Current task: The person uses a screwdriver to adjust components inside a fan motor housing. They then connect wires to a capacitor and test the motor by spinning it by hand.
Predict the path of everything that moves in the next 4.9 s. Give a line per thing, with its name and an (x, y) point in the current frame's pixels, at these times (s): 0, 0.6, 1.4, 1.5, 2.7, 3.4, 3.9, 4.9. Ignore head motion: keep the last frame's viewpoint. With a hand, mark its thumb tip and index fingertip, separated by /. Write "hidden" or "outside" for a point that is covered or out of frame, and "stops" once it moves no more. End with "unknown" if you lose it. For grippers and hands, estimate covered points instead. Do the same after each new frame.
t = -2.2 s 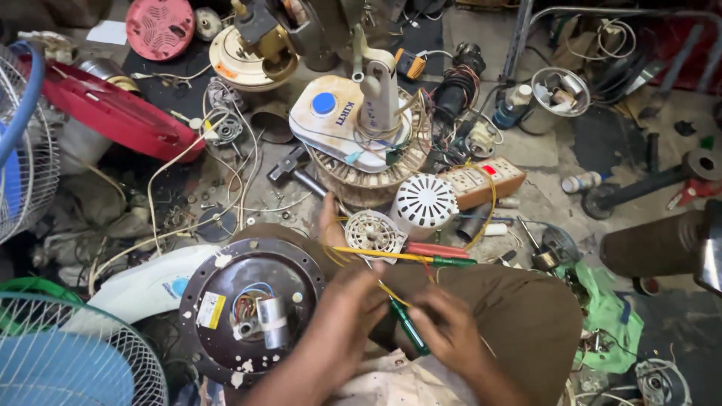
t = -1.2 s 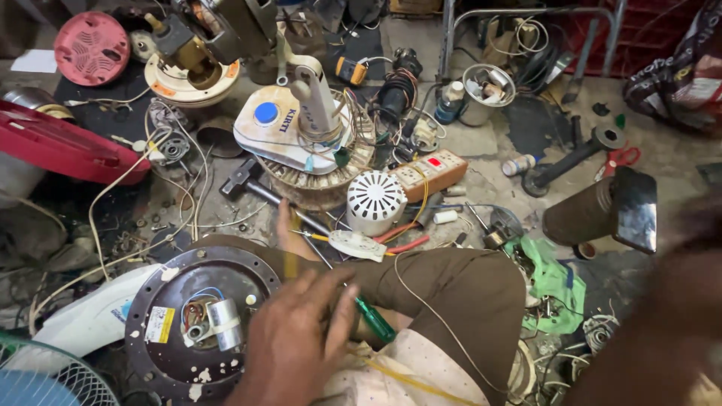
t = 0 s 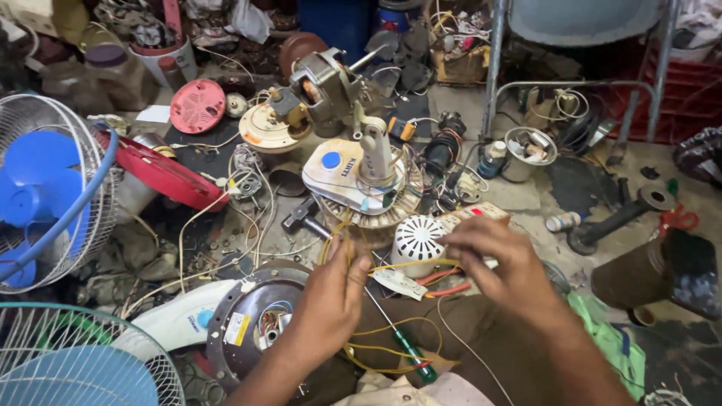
long screwdriver with yellow shaft and green handle: (429, 294) (429, 294) (429, 294) (429, 294) (429, 294) (429, 294) (429, 294) (390, 277)
yellow test wire: (378, 268) (395, 278) (327, 313) (325, 315) (284, 332) (318, 348) (269, 264) (242, 262)
orange socket board with red light: (472, 219) (472, 219) (473, 227) (473, 228) (459, 233) (481, 231) (471, 225) (471, 225)
left hand: (365, 258)/(363, 255) (398, 293)/(391, 286) (258, 296)/(265, 260) (250, 295)/(258, 274) (208, 307)/(218, 301) (261, 283)/(269, 273) (215, 217)/(227, 210) (197, 204)/(212, 200)
right hand: (457, 254)/(446, 238) (431, 252)/(430, 251) (475, 242)/(488, 232) (466, 234)/(482, 225) (467, 213)/(466, 205) (463, 231)/(458, 228) (416, 304)/(413, 298) (372, 281)/(369, 278)

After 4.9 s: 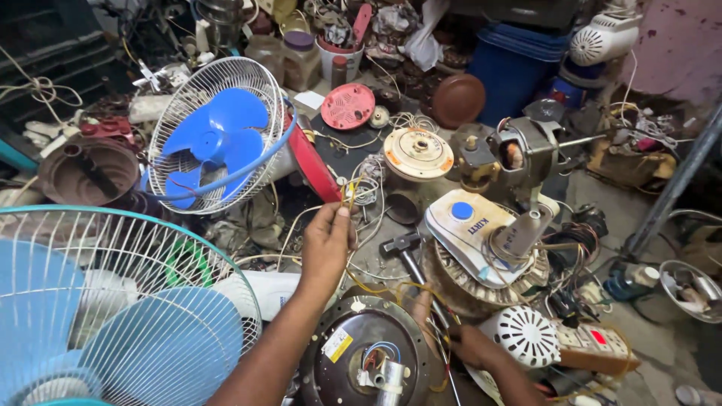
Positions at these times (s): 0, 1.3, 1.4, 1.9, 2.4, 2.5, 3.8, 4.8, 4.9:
dark round ceiling fan motor with capacitor: (370, 361) (370, 361) (370, 361) (370, 361) (363, 368) (363, 365) outside outside outside
long screwdriver with yellow shaft and green handle: (465, 352) outside outside outside outside outside outside outside outside
yellow test wire: (359, 280) (371, 230) (369, 231) (373, 227) (379, 233) (382, 232) (500, 353) stops
left hand: (347, 211)/(358, 211) (361, 230)/(362, 229) (362, 229)/(363, 228) (362, 228)/(361, 229) (370, 234)/(370, 231) (370, 234)/(371, 230) outside outside outside
right hand: (443, 345)/(440, 339) outside outside outside/(449, 396) outside outside outside outside outside

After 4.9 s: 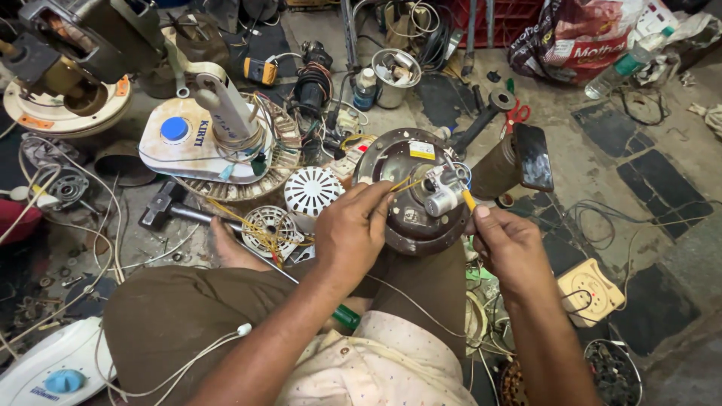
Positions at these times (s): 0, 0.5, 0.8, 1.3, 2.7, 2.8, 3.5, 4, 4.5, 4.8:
dark round ceiling fan motor with capacitor: (415, 192) (416, 195) (416, 196) (423, 201) (420, 204) (420, 204) (423, 203) (423, 204) (424, 201) (429, 197)
right hand: (482, 209)/(471, 231) (480, 214)/(469, 235) (476, 216)/(467, 235) (476, 217)/(465, 237) (468, 217)/(460, 238) (468, 216)/(460, 237) (471, 216)/(462, 234) (471, 216)/(463, 236) stops

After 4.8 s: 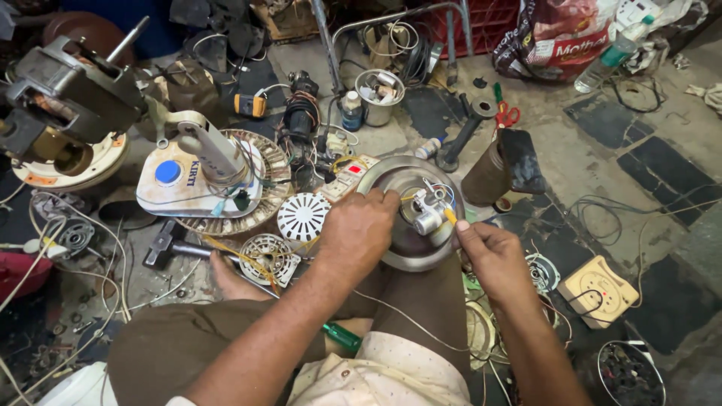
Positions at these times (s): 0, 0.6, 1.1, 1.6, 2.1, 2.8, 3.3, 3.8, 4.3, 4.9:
dark round ceiling fan motor with capacitor: (414, 213) (425, 201) (422, 208) (422, 210) (420, 211) (412, 215) (407, 213) (406, 214) (403, 216) (400, 217)
left hand: (380, 213)/(385, 203) (392, 203)/(399, 192) (392, 206)/(397, 199) (390, 208)/(395, 201) (388, 209)/(393, 202) (382, 214)/(392, 202) (377, 214)/(382, 208) (375, 214)/(380, 205) stops

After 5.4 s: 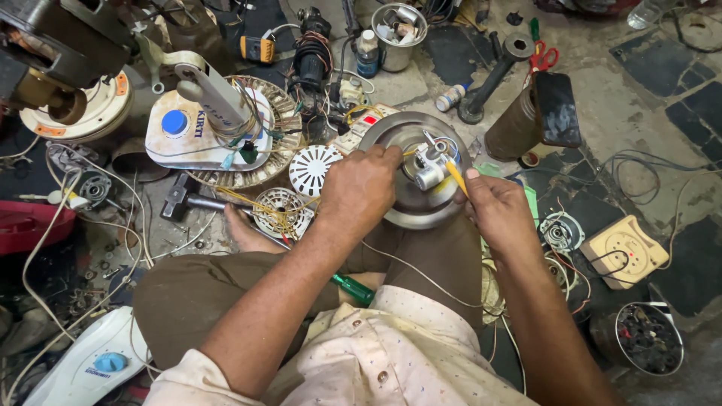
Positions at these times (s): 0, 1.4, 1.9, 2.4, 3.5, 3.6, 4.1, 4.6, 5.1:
yellow test wire: (266, 210) (272, 201) (270, 202) (275, 202) (277, 182) (279, 184) (288, 184) (298, 192) (291, 186)
left hand: (383, 170)/(389, 161) (388, 169)/(393, 159) (385, 172)/(390, 161) (387, 170)/(393, 160) (388, 162)/(391, 153) (388, 163)/(390, 156) (389, 165)/(389, 160) (388, 169)/(389, 162) (396, 160)/(393, 155)

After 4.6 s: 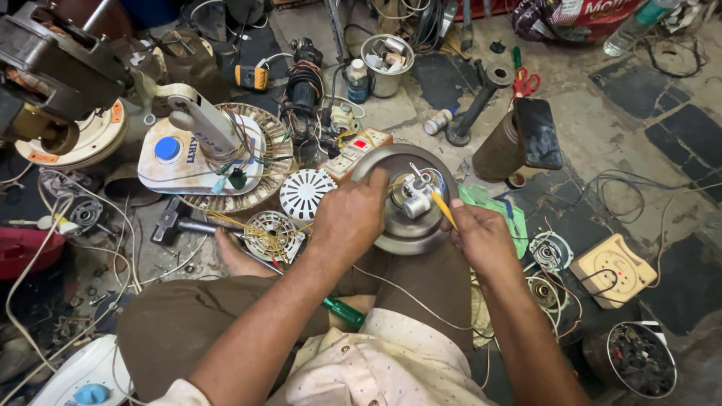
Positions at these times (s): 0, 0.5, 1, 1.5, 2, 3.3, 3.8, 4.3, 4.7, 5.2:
dark round ceiling fan motor with capacitor: (406, 200) (407, 194) (408, 188) (436, 209) (438, 201) (422, 193) (425, 179) (421, 183) (415, 184) (411, 185)
long screwdriver with yellow shaft and green handle: (448, 213) (448, 208) (460, 210) (492, 232) (496, 229) (471, 216) (479, 203) (482, 204) (475, 202) (470, 200)
yellow test wire: (257, 233) (248, 230) (178, 216) (326, 131) (357, 106) (339, 90) stops
left hand: (373, 194)/(374, 187) (380, 185)/(378, 180) (342, 170)/(339, 161) (332, 151)/(323, 142) (338, 149)/(324, 141) (325, 148)/(314, 109) (342, 163)/(372, 149) (367, 166)/(395, 163) (368, 172)/(394, 169) (372, 171)/(397, 166)
right hand: (455, 201)/(445, 230) (458, 200)/(447, 227) (467, 199)/(454, 221) (502, 222)/(487, 243) (504, 215)/(490, 237) (480, 204)/(464, 218) (490, 190)/(474, 213) (491, 190)/(476, 213) (485, 188)/(469, 214) (480, 187)/(465, 215)

